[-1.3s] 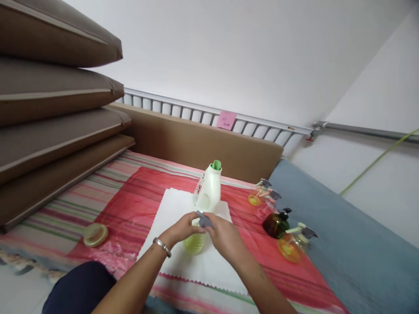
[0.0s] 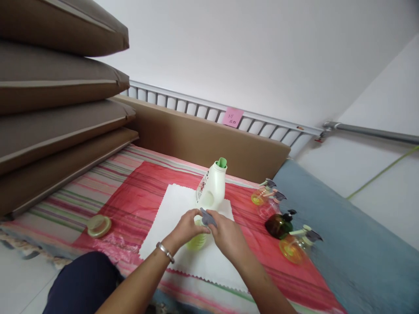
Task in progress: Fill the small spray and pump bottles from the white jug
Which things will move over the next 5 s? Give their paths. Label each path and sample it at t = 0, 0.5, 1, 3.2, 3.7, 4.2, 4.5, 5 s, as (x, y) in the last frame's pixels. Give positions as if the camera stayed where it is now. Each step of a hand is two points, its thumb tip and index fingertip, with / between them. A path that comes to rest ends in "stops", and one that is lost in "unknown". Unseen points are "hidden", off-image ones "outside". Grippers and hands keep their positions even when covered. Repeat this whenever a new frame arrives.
ribbed yellow spray bottle: (197, 239) (197, 238) (196, 242) (315, 274) stops
grey and cream trigger spray head: (207, 217) (207, 217) (209, 234) (332, 254) (335, 258) stops
left hand: (208, 230)/(207, 217) (208, 228)/(207, 221) (206, 237)/(210, 226) unknown
right hand: (212, 225)/(204, 212) (210, 225)/(206, 211) (223, 235)/(208, 220) (334, 256)/(335, 245) (239, 269)/(235, 261) (206, 220)/(218, 203) (212, 214)/(225, 199) (222, 230)/(229, 204)

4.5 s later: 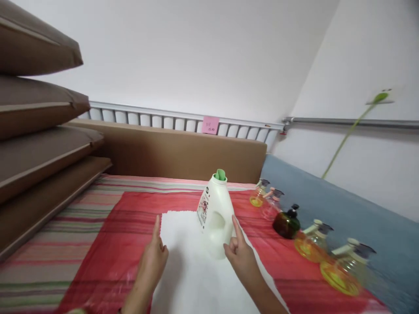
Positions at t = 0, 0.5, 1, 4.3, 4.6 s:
ribbed yellow spray bottle: (342, 273) (342, 273) (342, 273) outside outside
grey and cream trigger spray head: (357, 249) (357, 249) (357, 249) outside outside
left hand: (163, 245)/(156, 218) (168, 250)/(165, 224) (188, 254)/(186, 250) outside outside
right hand: (229, 244)/(236, 217) (244, 258)/(241, 221) (232, 224)/(234, 212) unknown

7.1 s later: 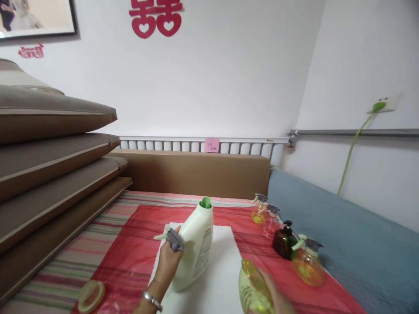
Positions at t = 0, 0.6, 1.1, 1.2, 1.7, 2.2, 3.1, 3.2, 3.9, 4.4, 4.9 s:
white detergent jug with green spout: (194, 246) (206, 252) (208, 251) (208, 251) (209, 251) (209, 251) (199, 235) stops
ribbed yellow spray bottle: (255, 290) (268, 228) (259, 219) (258, 218) (256, 214) (255, 209) (247, 264) (244, 286) outside (188, 300) (186, 303)
grey and cream trigger spray head: (173, 239) (191, 235) (194, 234) (194, 234) (196, 234) (195, 236) (173, 229) (174, 233) (135, 229) (165, 246) (162, 263)
left hand: (182, 244)/(180, 227) (192, 249)/(200, 228) (194, 248)/(204, 229) (194, 248)/(204, 229) (195, 248)/(205, 229) (194, 249)/(204, 230) (186, 238)/(183, 223) (185, 239)/(182, 225) (150, 222)/(153, 210) (182, 251)/(183, 236) (187, 270)/(191, 263)
right hand: (257, 303)/(252, 261) (271, 236)/(260, 211) (268, 222)/(250, 207) (268, 219)/(249, 206) (265, 214)/(246, 206) (249, 210)/(240, 207) (242, 270)/(247, 242) (240, 294)/(243, 259) outside/(194, 292) outside/(190, 270) outside/(185, 274)

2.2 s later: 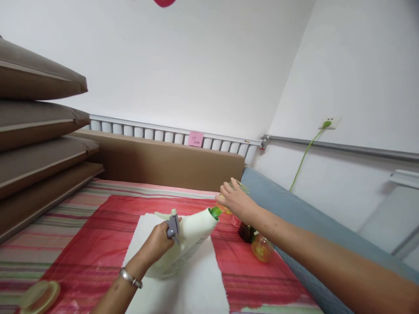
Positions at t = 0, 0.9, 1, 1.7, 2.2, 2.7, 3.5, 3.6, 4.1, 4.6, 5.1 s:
white detergent jug with green spout: (185, 240) (176, 225) stops
ribbed yellow spray bottle: (230, 201) (218, 250) (214, 268) (165, 306) (160, 288) (159, 292) (129, 305) (128, 304) (118, 285) (117, 260) (114, 245)
grey and cream trigger spray head: (173, 226) (150, 220) (150, 224) (105, 221) (140, 238) (135, 255) (125, 243) (123, 242) (114, 233) (109, 219) (114, 206)
left hand: (170, 239)/(182, 220) (163, 229)/(160, 213) (162, 230)/(159, 216) (125, 213)/(129, 200) (159, 242)/(161, 226) (163, 260)/(167, 253) (127, 257)/(141, 251) (126, 257)/(138, 250) (116, 247)/(124, 237) (114, 229)/(110, 225) (113, 218)/(116, 213)
right hand: (226, 202)/(218, 199) (213, 255)/(220, 230) (210, 276)/(215, 245) outside/(167, 279) outside/(165, 260) outside/(160, 264) outside/(128, 265) outside/(127, 264) (107, 309)/(120, 251) (108, 276)/(125, 232) (105, 254)/(121, 224)

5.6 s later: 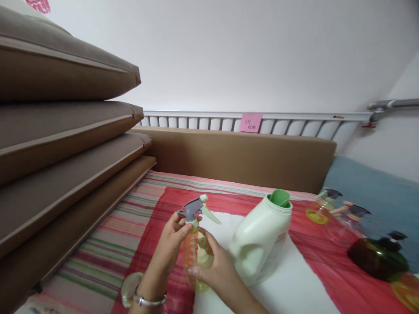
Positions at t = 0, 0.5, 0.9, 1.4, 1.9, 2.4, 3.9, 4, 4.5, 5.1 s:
ribbed yellow spray bottle: (197, 256) (195, 257) (193, 255) (189, 254) (180, 204) (174, 198) stops
grey and cream trigger spray head: (194, 208) (182, 217) (176, 216) (179, 212) (182, 182) (175, 180) (171, 178) stops
round yellow spray bottle: (409, 292) (409, 292) hidden hidden hidden hidden hidden hidden hidden outside
left hand: (193, 223)/(192, 212) (191, 226)/(190, 213) (188, 227)/(189, 215) (188, 228)/(193, 218) (165, 224)/(164, 215) (165, 226)/(164, 217) unknown
right hand: (191, 271)/(195, 228) (191, 271)/(195, 227) (190, 270)/(194, 226) (184, 265)/(186, 228) (175, 207)/(185, 194) (170, 202)/(178, 191) unknown

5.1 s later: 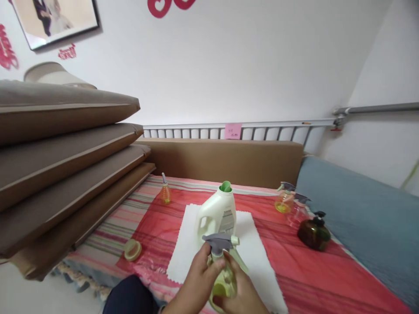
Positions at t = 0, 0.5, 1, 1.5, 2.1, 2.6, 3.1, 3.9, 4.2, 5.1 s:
white detergent jug with green spout: (218, 214) (218, 214) (218, 214) (218, 214) (218, 214) (217, 219) (216, 222) (216, 236) stops
round yellow spray bottle: (223, 289) (220, 291) (221, 284) (219, 283) (231, 286) (259, 298) (282, 276) (270, 209) (267, 201) (264, 198)
grey and cream trigger spray head: (221, 243) (217, 242) (209, 241) (194, 228) (161, 216) (191, 213) (195, 213) (193, 219) stops
left hand: (225, 258)/(226, 245) (229, 264)/(229, 249) (227, 260)/(218, 246) (215, 238)/(210, 240) (180, 212)/(179, 220) (202, 218)/(199, 209) (204, 221)/(202, 206) (201, 231)/(201, 214) stops
right hand: (218, 299)/(214, 252) (220, 303)/(217, 249) (217, 298)/(218, 249) (218, 304)/(218, 256) (231, 305)/(228, 257) outside/(256, 272) (280, 287)/(279, 254) (270, 216)/(261, 192) (272, 209)/(259, 188) (275, 201)/(254, 187)

